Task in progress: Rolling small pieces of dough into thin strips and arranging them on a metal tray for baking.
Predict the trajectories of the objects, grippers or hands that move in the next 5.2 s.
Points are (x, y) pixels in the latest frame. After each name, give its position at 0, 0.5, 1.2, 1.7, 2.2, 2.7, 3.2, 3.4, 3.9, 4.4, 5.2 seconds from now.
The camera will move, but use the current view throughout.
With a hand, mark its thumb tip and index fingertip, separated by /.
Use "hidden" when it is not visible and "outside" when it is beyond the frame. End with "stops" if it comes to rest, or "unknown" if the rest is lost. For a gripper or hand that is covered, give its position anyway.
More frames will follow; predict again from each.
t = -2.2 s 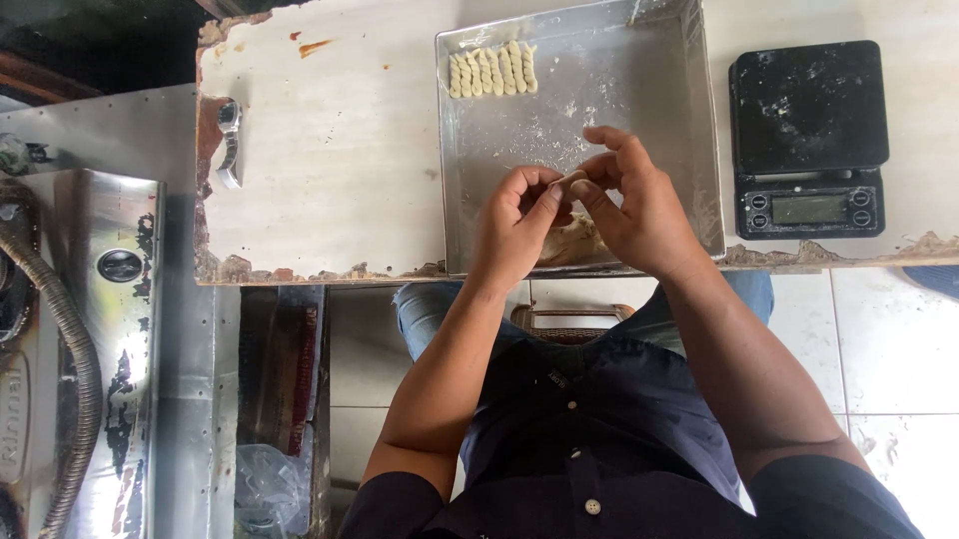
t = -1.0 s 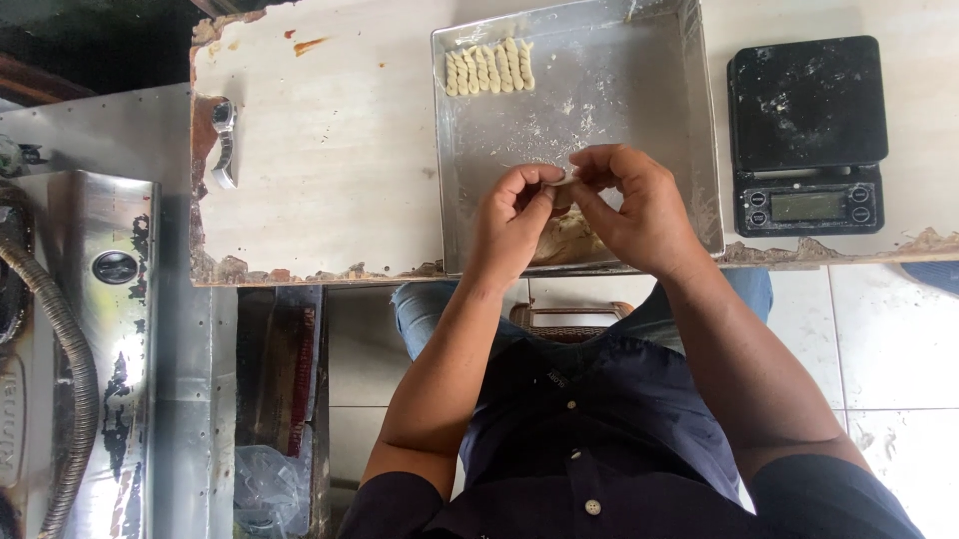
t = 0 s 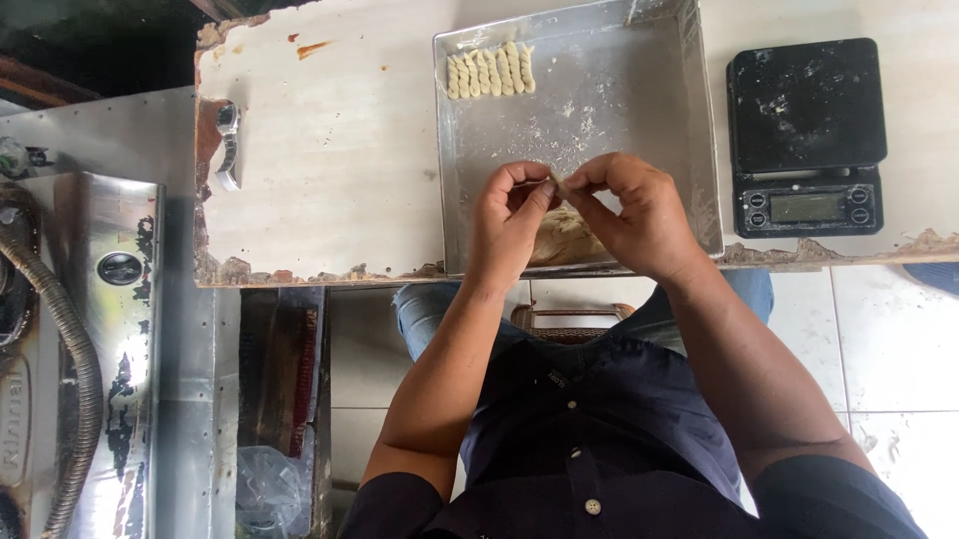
left hand: (553, 183)/(550, 172) (573, 197)/(570, 173) (565, 196)/(564, 167) (565, 194)/(563, 178) (565, 194)/(565, 182) (561, 194)/(563, 180) (561, 194)/(562, 182) (564, 196)/(564, 183) (566, 197)/(565, 182) (570, 199)/(566, 185) (560, 185)/(563, 177)
right hand: (573, 194)/(571, 187) (574, 185)/(581, 181) (576, 178)/(572, 176) (577, 176)/(575, 172) (577, 177)/(575, 174) (573, 174)/(573, 180) (573, 186)/(578, 179) (574, 189)/(576, 181) (576, 184)/(579, 179) stops

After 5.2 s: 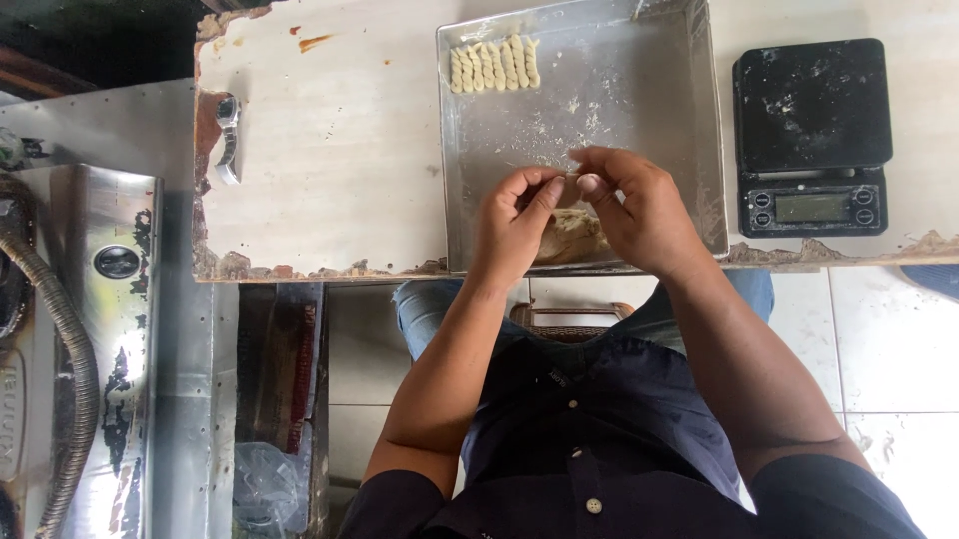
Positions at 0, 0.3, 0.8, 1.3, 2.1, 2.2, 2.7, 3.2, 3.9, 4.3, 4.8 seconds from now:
left hand: (565, 182)/(568, 174) (565, 190)/(571, 171) (558, 185)/(566, 165) (560, 182)/(559, 159) (556, 186)/(569, 168) (552, 182)/(568, 165) (562, 185)/(561, 167) (559, 186)/(546, 163) (562, 196)/(551, 147) (569, 196)/(561, 158) (568, 188)/(569, 176)
right hand: (578, 177)/(574, 167) (580, 194)/(591, 154) (576, 199)/(582, 152) (574, 195)/(571, 172) (585, 185)/(578, 179) (584, 187)/(576, 184) (584, 194)/(584, 183) (582, 194)/(576, 185) (570, 189)/(574, 173) (582, 174)/(578, 176) (579, 173)/(580, 169)

